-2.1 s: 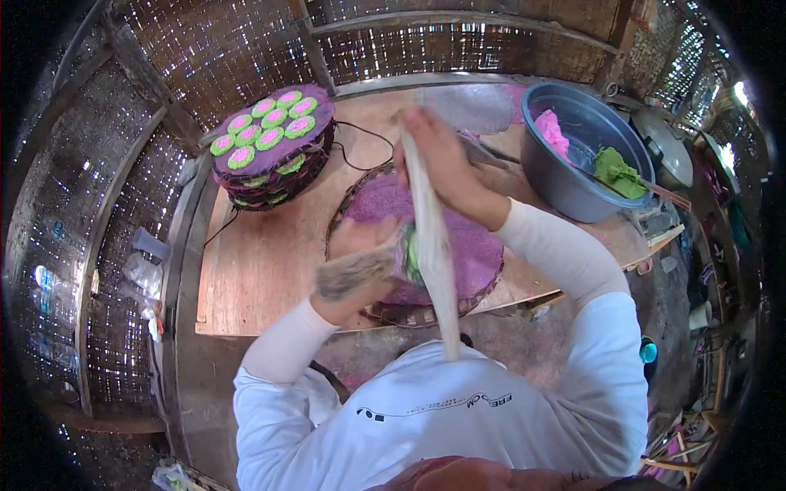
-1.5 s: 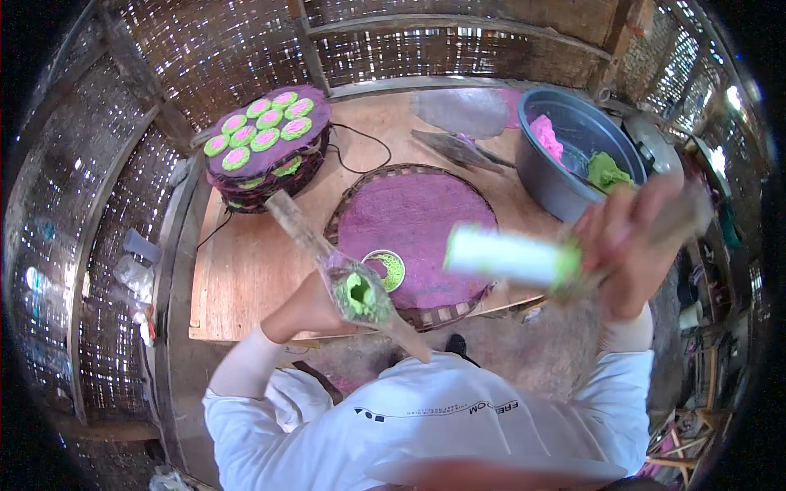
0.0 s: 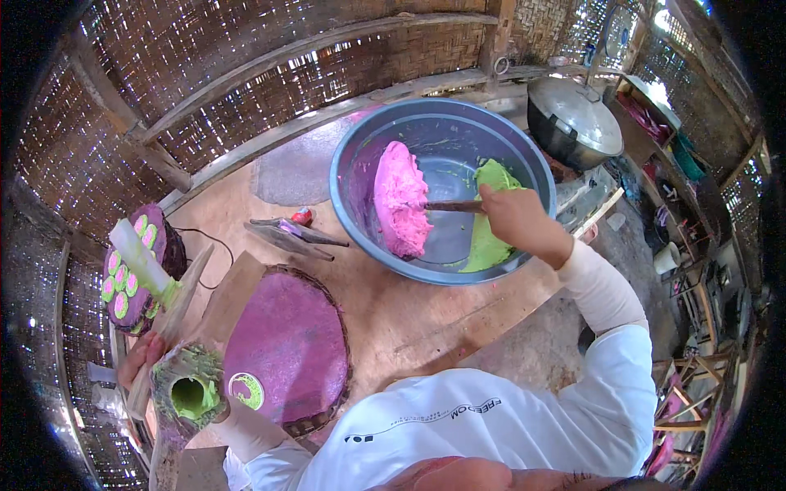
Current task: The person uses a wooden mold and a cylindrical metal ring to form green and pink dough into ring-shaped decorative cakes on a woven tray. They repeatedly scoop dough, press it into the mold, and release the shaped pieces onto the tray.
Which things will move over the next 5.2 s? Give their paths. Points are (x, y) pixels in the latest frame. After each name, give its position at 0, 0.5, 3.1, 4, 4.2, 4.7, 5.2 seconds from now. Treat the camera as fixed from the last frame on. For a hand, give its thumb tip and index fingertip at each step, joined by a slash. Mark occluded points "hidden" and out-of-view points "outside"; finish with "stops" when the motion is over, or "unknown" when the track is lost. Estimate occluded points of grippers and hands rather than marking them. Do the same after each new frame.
wooden press mold with brass barrel: (188, 393) (157, 399) (163, 392) (266, 269) (259, 291) (261, 299) (230, 285)
wooden plunger with white piston: (166, 295) (141, 318) (143, 322) (231, 229) (223, 245) (202, 266) (190, 267)
wooden spatula coated in green dough: hidden hidden (497, 161) (391, 251) (361, 297) (287, 324) (286, 279)
dark wooden spatula for pink dough: (454, 206) (410, 194) (427, 195) stops
left hand: (174, 359)/(134, 349) (155, 388)/(116, 359) (148, 367)/(124, 364) (298, 273)/(247, 246) (293, 291)/(248, 263) (264, 292)/(242, 284) (250, 271)/(220, 259)
right hand: (490, 205)/(490, 200) (418, 180)/(419, 175) (489, 169)/(491, 171) (454, 273)/(442, 275) (417, 305)/(419, 317) (329, 335)/(327, 320) (337, 298)/(342, 290)

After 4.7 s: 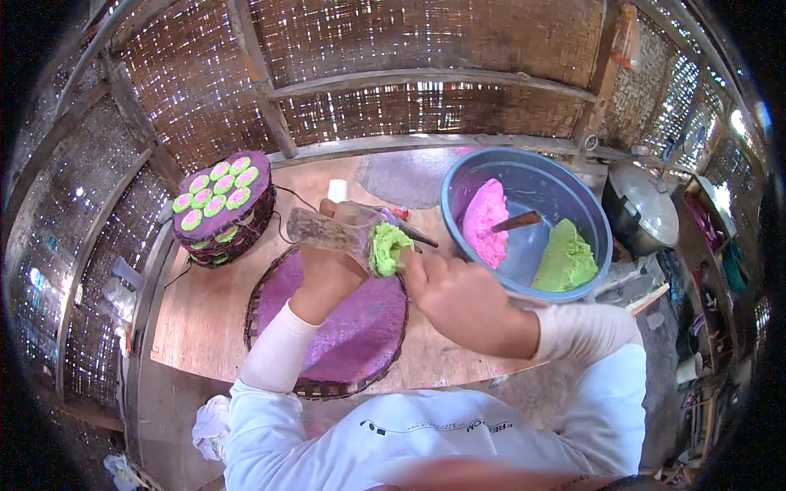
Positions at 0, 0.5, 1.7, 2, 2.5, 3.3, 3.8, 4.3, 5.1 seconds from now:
wooden press mold with brass barrel: (375, 245) (348, 227) (346, 241) (379, 256) (302, 259) (232, 292) (235, 340) (269, 360) (264, 315)
wooden plunger with white piston: (336, 200) (319, 199) (318, 196) (344, 193) (334, 189) (318, 357) (287, 316) (253, 338) (272, 292)
wooden spatula coated in green dough: (405, 260) (409, 234) (490, 222) (462, 251) (599, 219) (598, 237) stops
left hand: (378, 241)/(365, 227) (373, 222)/(349, 204) (349, 224)/(323, 217) (363, 230)/(336, 220) (327, 227)/(298, 221) (241, 320)/(250, 276) (257, 345)/(242, 327) (293, 369)/(272, 335) (193, 275)/(201, 265)
right hand: (428, 285)/(433, 271) (439, 264)/(444, 260) (513, 256)/(506, 249) (494, 274)/(487, 273) (622, 226)/(626, 229) (356, 302)/(283, 351) (277, 327)/(285, 270) (264, 377)/(249, 312) (314, 298)/(337, 308)

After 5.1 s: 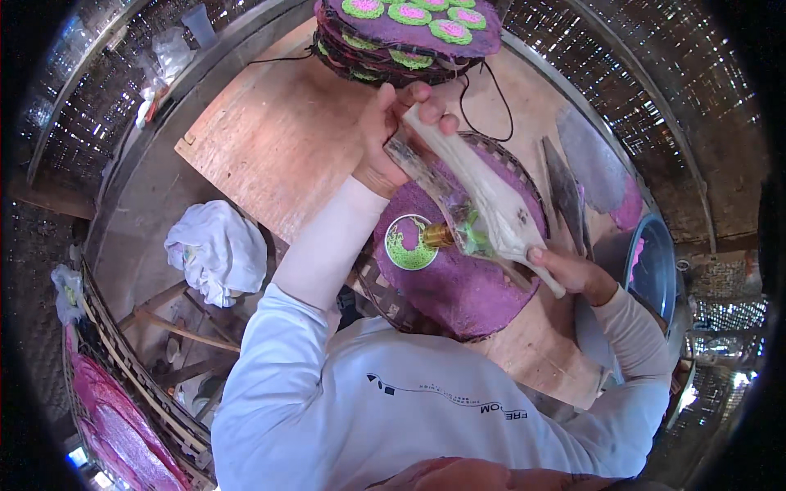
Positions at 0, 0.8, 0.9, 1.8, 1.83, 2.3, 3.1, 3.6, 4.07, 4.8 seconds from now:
wooden press mold with brass barrel: (454, 223) (407, 221) (402, 223) (400, 211) (391, 207) (333, 207) (398, 248) (481, 296) (447, 279) (455, 266)
wooden plunger with white piston: (494, 209) (438, 211) (434, 213) (412, 153) (397, 147) (321, 152) (420, 197) (521, 282) (481, 274) (491, 268)
thin metal shaping ring: (411, 242) (411, 242) (411, 242) (411, 242) (411, 241) (412, 239) (446, 282) stops
left hand: (375, 86)/(417, 89) (331, 100)/(366, 99) (325, 107)/(362, 101) (437, 215)/(419, 162) (426, 212)/(407, 163) (363, 214)/(355, 191) (429, 249)/(418, 200) (365, 147)/(474, 134) (385, 166)/(398, 202) (404, 161)/(407, 196)
right hand: (525, 251)/(507, 255) (471, 256)/(478, 267) (466, 257)/(474, 270) (450, 258)/(451, 209) (432, 264)/(443, 210) (415, 269)/(427, 207) (505, 287)/(496, 236) (542, 318)/(511, 315) (494, 299)/(496, 306) (504, 299)/(521, 308)

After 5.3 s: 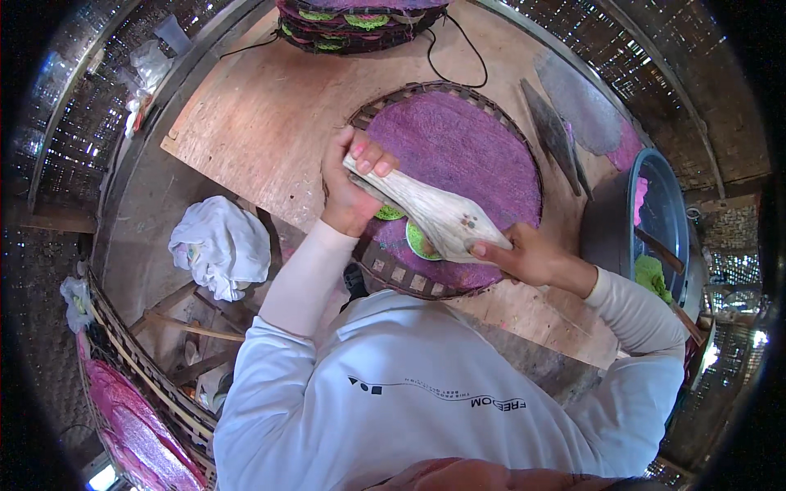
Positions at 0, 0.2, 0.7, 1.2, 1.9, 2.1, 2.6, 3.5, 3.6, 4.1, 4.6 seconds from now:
wooden press mold with brass barrel: (411, 223) (431, 212) (423, 193) (318, 189) (284, 165) (263, 166) (230, 159) (273, 144) (266, 149) (252, 159) (198, 193)
wooden plunger with white piston: (448, 221) (473, 212) (437, 149) (312, 153) (272, 135) (252, 135) (217, 131) (273, 107) (265, 112) (244, 122) (185, 166)
thin metal shaping ring: (429, 234) (429, 234) (429, 234) (464, 229) (452, 298) stops
round woven tray with purple liner: (436, 190) (436, 190) (436, 190) (436, 190) (430, 186) (436, 186) (434, 207) (453, 192) (450, 192) (444, 195) (443, 193)
left hand: (344, 125)/(349, 157) (357, 111)/(388, 129) (457, 201)/(444, 149) (341, 191)/(331, 158) (302, 164)/(294, 153) (283, 164)/(274, 152) (252, 158)/(244, 145) (299, 140)/(287, 113) (291, 143)/(280, 117) (279, 147)/(265, 129) (218, 178)/(209, 173)
right hand: (472, 250)/(507, 271) (495, 245)/(516, 259) (472, 236)/(462, 217) (452, 256)/(464, 186) (533, 189)/(540, 185) (541, 177)/(533, 180) (538, 257)/(515, 245) (527, 257)/(510, 256) (516, 265)/(513, 276) (388, 163)/(386, 158) (377, 155)/(380, 153)

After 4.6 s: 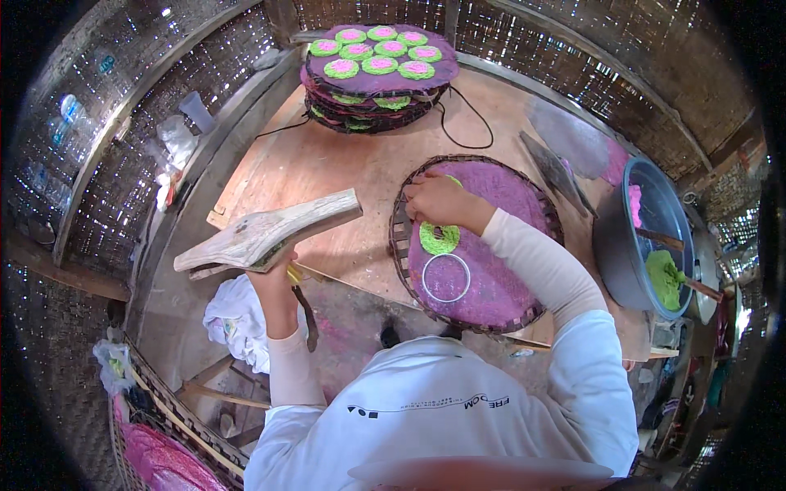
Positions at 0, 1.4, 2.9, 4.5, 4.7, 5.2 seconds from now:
wooden press mold with brass barrel: (270, 260) (512, 275) (627, 226) (605, 186) (601, 181) (511, 121)
wooden plunger with white piston: (255, 236) (691, 303) (629, 170) (604, 138) (586, 133) (577, 114)
wooden spatula coated in green dough: (696, 285) (696, 285) (667, 284) (620, 222) (612, 241) (695, 272)
left hand: (289, 247)/(280, 242) (517, 316)/(528, 280) (626, 224)/(625, 195) (608, 180)/(606, 162) (595, 171)/(593, 157) (535, 136)/(517, 101)
right hand: (420, 219)/(422, 217) (700, 284)/(712, 273) (691, 309)/(684, 308) (634, 271)/(644, 245) (626, 281)/(633, 257) (703, 292)/(701, 291)

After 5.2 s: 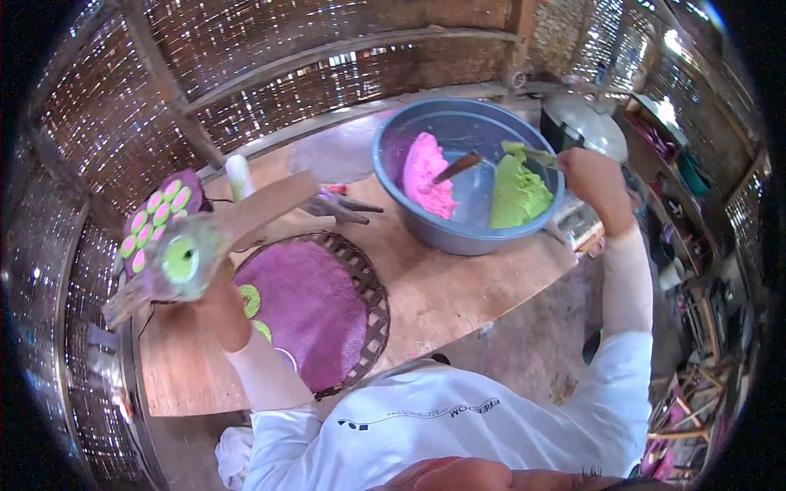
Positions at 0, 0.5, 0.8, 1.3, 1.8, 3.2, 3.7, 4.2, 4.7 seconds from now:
wooden press mold with brass barrel: (187, 255) (177, 299) (194, 292) (251, 338) (313, 371) (254, 377) (245, 364) (256, 384) (232, 360)
wooden plunger with white piston: (241, 182) (284, 288) (290, 324) (306, 276) (295, 347) (254, 353) (246, 342) (253, 360) (231, 331)
wooden spatula coated in green dough: (538, 156) (545, 174) (545, 174) (545, 174) (545, 174) hidden hidden hidden hidden
left hand: (205, 249)/(189, 229) (197, 308)/(180, 277) (207, 285)/(202, 249) (283, 334)/(255, 320) (342, 374)/(311, 348) (185, 382)/(193, 380) (182, 367)/(193, 374) (188, 382)/(200, 388) (241, 359)/(216, 329)
right hand: (565, 166)/(565, 165) (458, 172)/(447, 165) (317, 302)/(288, 314) (301, 305)/(289, 233) (331, 394)/(283, 326) (288, 339)/(316, 334) (275, 335)/(303, 320) (279, 352)/(309, 338) (258, 327)/(278, 331)

